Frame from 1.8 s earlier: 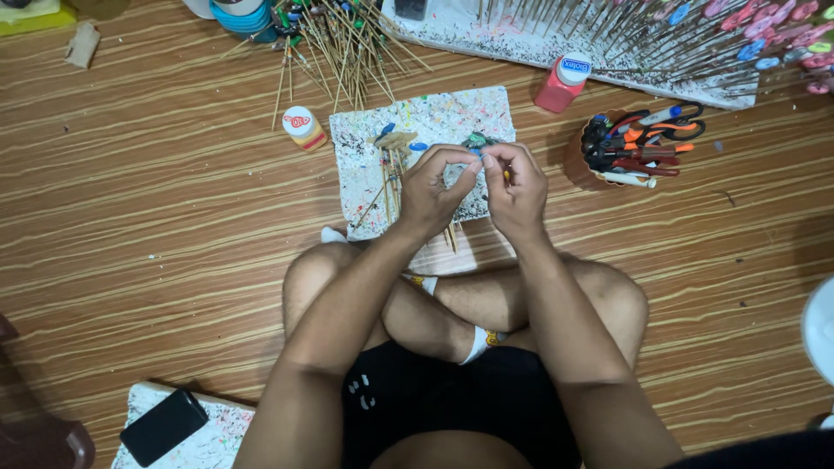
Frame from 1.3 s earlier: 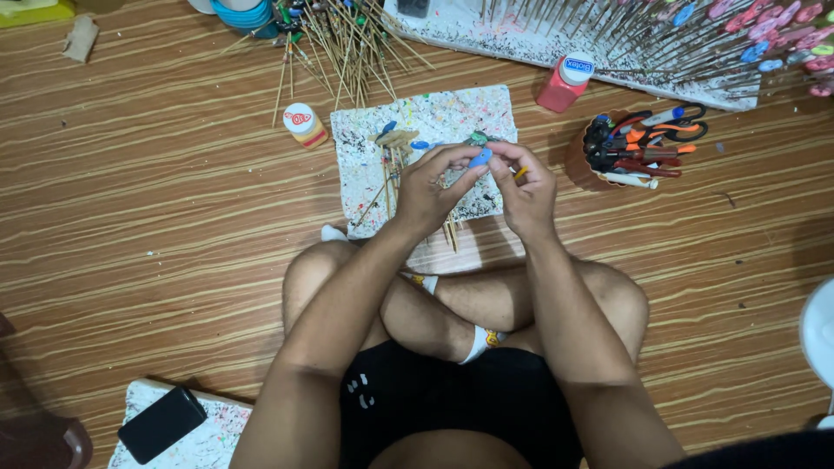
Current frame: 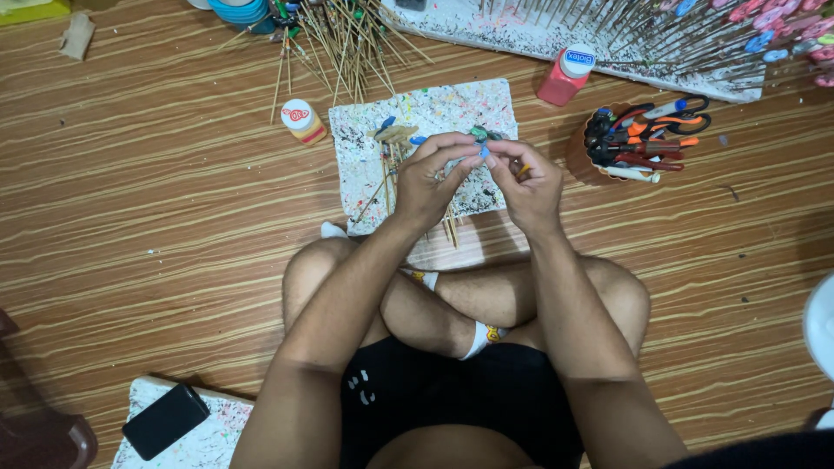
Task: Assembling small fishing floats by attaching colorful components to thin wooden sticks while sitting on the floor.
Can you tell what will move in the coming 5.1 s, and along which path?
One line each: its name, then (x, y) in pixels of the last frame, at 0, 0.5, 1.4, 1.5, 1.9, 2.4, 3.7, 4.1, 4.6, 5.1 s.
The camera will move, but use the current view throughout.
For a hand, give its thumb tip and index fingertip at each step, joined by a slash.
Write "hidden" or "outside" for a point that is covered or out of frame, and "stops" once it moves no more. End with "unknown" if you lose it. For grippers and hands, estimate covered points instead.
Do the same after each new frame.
black and white oval float piece: hidden hidden hidden hidden hidden hidden (438, 153) (447, 148) (470, 152) (464, 150)
short yellow tool: (524, 169) (504, 174) (525, 171) (526, 169) (523, 165) (519, 171) (456, 184) (485, 170) (482, 164) (479, 155)
long wooden stick tool: (451, 228) (451, 228) (451, 228) (451, 228) (451, 228) (451, 228) (448, 216) (475, 182) (546, 96) (543, 134)
left hand: (479, 161)/(479, 151) (477, 161)/(476, 155) (480, 168)/(477, 148) (477, 163)/(480, 147) (472, 157)/(476, 144) (467, 151)/(470, 137) (429, 164)/(440, 147) (444, 152)/(455, 107) (479, 164)/(478, 138) (472, 161)/(471, 133)
right hand: (488, 164)/(490, 151) (487, 153)/(483, 147) (488, 167)/(492, 146) (487, 165)/(490, 145) (492, 155)/(486, 155) (477, 166)/(491, 138) (446, 190)/(449, 190) (476, 169)/(473, 170) (492, 157)/(481, 149) (489, 156)/(477, 153)

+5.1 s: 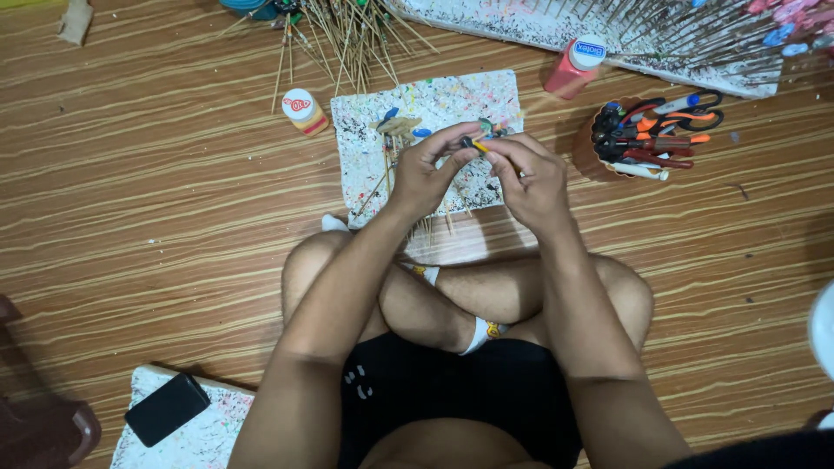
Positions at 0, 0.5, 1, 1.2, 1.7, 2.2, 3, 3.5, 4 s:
black and white oval float piece: (467, 142) (465, 141) (464, 152) (465, 153) (466, 157) (467, 161) (475, 145) (477, 154) (468, 139)
short yellow tool: (481, 147) (487, 152) (476, 163) (483, 161) (468, 171) (476, 170) (489, 154) (495, 152) hidden
long wooden stick tool: (548, 125) (545, 156) (542, 181) (558, 172) (530, 205) (502, 237) (569, 179) (542, 223) hidden
left hand: (474, 153)/(473, 124) (471, 151)/(473, 130) (464, 163)/(474, 143) (467, 157)/(478, 140) (462, 173)/(468, 154) (462, 168)/(478, 150) (475, 157)/(476, 133) (486, 166)/(495, 130) (467, 152)/(462, 134)
right hand: (492, 149)/(479, 145) (484, 156)/(480, 147) (480, 169)/(477, 168) (482, 171)/(485, 161) (480, 177)/(479, 182) (485, 178)/(480, 165) (481, 164)/(489, 149) (488, 154)/(491, 141) (479, 163)/(478, 130)

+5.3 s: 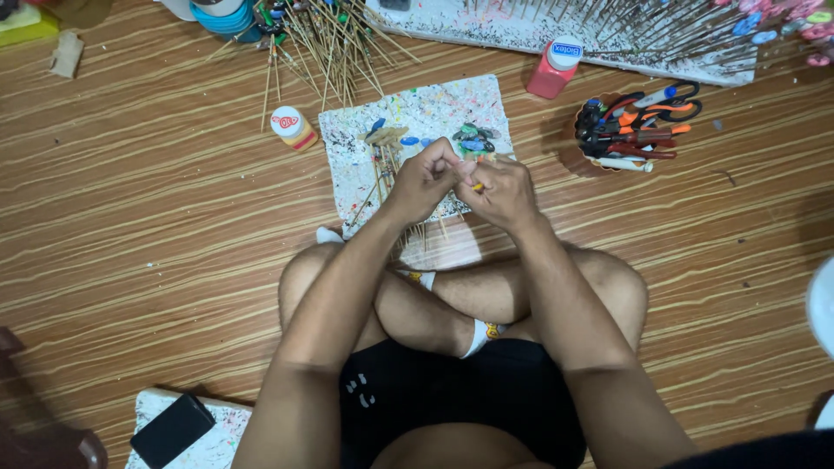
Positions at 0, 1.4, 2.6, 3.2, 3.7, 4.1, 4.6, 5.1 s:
black and white oval float piece: hidden (469, 177) (470, 160) (524, 132) (510, 136) (480, 153) (466, 160) (472, 168)
short yellow tool: (478, 186) (499, 167) (492, 152) (541, 139) (529, 143) (502, 153) (488, 163) (494, 169)
left hand: (471, 166)/(464, 164) (479, 192)/(476, 169) (474, 175)/(473, 152) (384, 111)/(379, 108) (387, 134)/(375, 139) (451, 151)/(446, 136) (465, 170)/(460, 156) (461, 165)/(460, 155)
right hand: (465, 171)/(480, 190) (480, 180)/(483, 174) (477, 159)/(466, 150) (527, 135)/(529, 132) (517, 138)/(520, 137) (480, 150)/(481, 146) (469, 162)/(464, 159) (482, 165)/(478, 172)

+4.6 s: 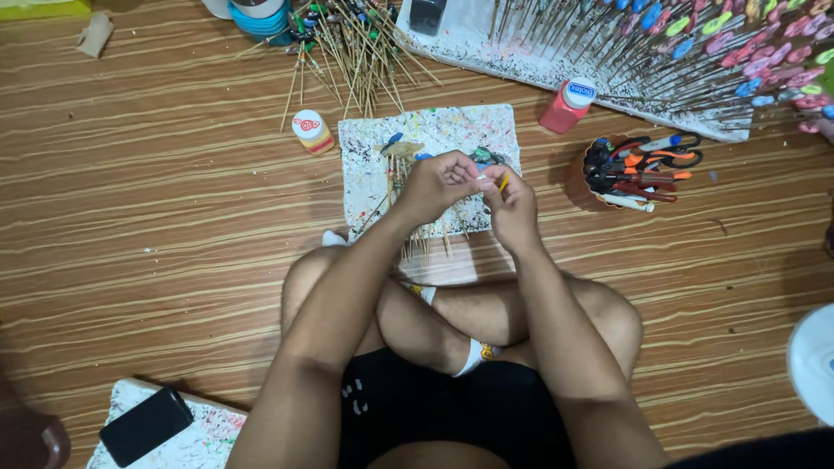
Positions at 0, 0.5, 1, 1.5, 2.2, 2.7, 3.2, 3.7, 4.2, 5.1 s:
black and white oval float piece: (482, 179) (488, 186) (487, 171) (495, 180) (495, 173) (492, 173) (457, 156) (488, 171) stops
short yellow tool: (503, 184) (510, 189) (521, 191) (524, 191) (529, 191) (528, 190) (569, 175) (530, 189) (538, 178) (528, 184)
left hand: (481, 188)/(477, 174) (479, 182)/(478, 172) (483, 179)/(483, 165) (484, 179)/(491, 169) (480, 171)/(483, 165) (482, 174)/(486, 167) (450, 148)/(459, 148) (491, 184)/(489, 163) (485, 176)/(485, 161) (487, 173)/(484, 163)
right hand: (485, 181)/(480, 177) (498, 185)/(494, 190) (485, 184)/(484, 174) (475, 189)/(487, 158) (488, 180)/(494, 164) (487, 186)/(496, 163) (530, 158)/(534, 151) (493, 175)/(498, 159) (509, 172)/(506, 169) (500, 176)/(499, 172)

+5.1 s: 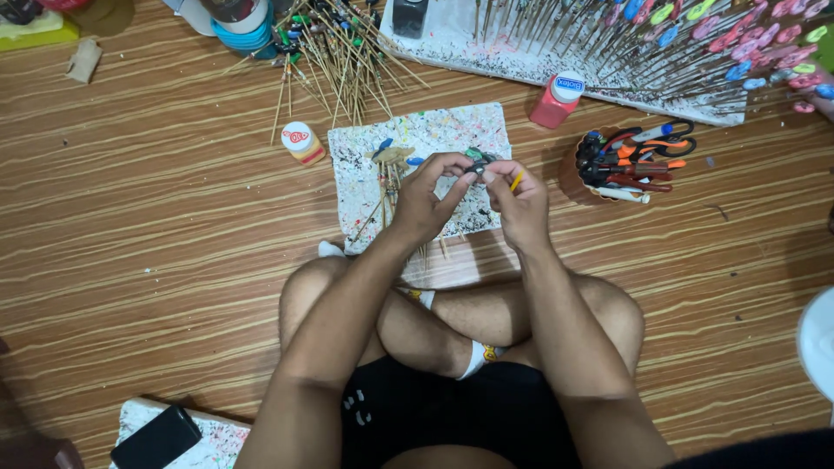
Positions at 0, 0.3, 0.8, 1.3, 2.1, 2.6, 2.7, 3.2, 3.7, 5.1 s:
right hand: (488, 176)/(487, 172) (488, 176)/(487, 170) (490, 172)/(487, 172) (486, 177)/(485, 176) (490, 168)/(488, 158) (488, 170)/(489, 164) (490, 168)/(490, 164) (489, 172)/(489, 157) stops

